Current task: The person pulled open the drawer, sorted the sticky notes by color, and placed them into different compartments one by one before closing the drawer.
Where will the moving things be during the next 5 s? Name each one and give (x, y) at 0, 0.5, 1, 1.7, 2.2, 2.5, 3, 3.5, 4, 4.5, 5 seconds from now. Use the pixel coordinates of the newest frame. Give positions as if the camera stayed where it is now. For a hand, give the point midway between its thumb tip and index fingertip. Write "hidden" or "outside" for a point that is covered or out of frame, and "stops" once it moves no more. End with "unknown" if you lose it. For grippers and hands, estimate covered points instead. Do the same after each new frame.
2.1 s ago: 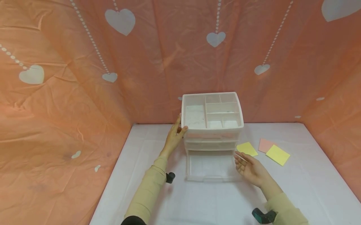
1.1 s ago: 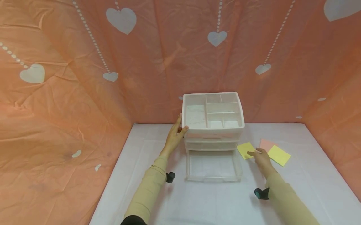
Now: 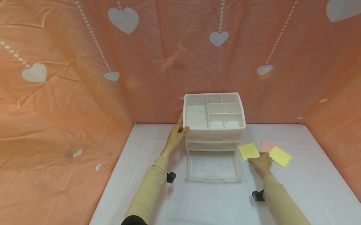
yellow sticky note pad: (249, 151) (250, 152) (254, 151) (253, 153) (234, 155) (223, 155) (209, 159) (202, 165) (200, 166) stops
right hand: (253, 158) (257, 157) (261, 155) (260, 154) (241, 152) (229, 151) (215, 153) (207, 158) (205, 159) (205, 158) (208, 156)

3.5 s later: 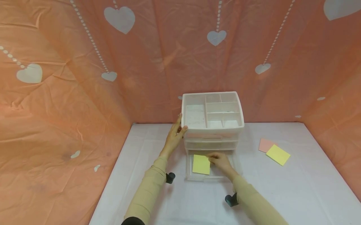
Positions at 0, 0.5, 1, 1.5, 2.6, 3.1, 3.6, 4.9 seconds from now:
right hand: (206, 157) (204, 159) (204, 158) (207, 155) (242, 147) (264, 146) (282, 153) (284, 157)

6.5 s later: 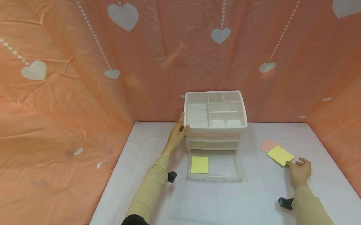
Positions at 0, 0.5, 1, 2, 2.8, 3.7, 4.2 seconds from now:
yellow sticky note pad: (280, 156) (280, 155) (280, 154) (268, 151) (248, 155) (226, 161) (222, 162)
right hand: (293, 160) (285, 160) (286, 157) (274, 153) (253, 156) (232, 158) (227, 160)

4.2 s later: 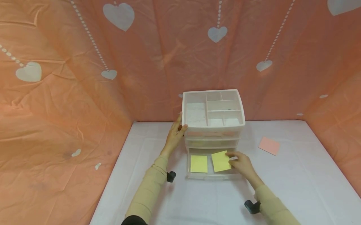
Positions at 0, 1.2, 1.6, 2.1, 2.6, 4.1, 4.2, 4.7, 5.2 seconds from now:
clear plastic drawer: (213, 166) (213, 166) (213, 166) (213, 166) (213, 166) (212, 158) (212, 157) (212, 154) (212, 151)
right hand: (226, 158) (226, 155) (226, 157) (223, 162) (220, 173) (216, 165) (215, 165) (212, 158) (210, 154)

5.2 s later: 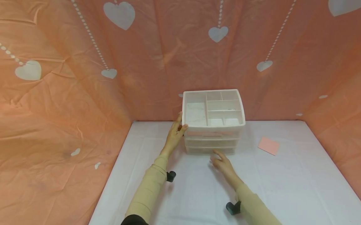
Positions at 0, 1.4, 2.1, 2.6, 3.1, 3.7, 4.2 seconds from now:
clear plastic drawer with pink notes: (213, 133) (213, 133) (212, 138) (212, 140) (212, 143) (212, 145) (212, 146)
right hand: (210, 154) (212, 138) (213, 144) (213, 150) (215, 157) (215, 161) (212, 165)

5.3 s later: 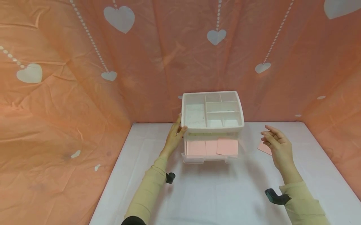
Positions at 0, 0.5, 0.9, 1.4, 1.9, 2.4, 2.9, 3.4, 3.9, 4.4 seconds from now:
pink sticky note pad: (265, 148) (265, 148) (267, 146) (268, 148) (267, 150) (267, 152) (270, 155) (270, 152) (274, 146) (275, 139)
right hand: (263, 130) (267, 134) (268, 145) (266, 151) (269, 149) (274, 157) (275, 156) (276, 152) (281, 145) (282, 137)

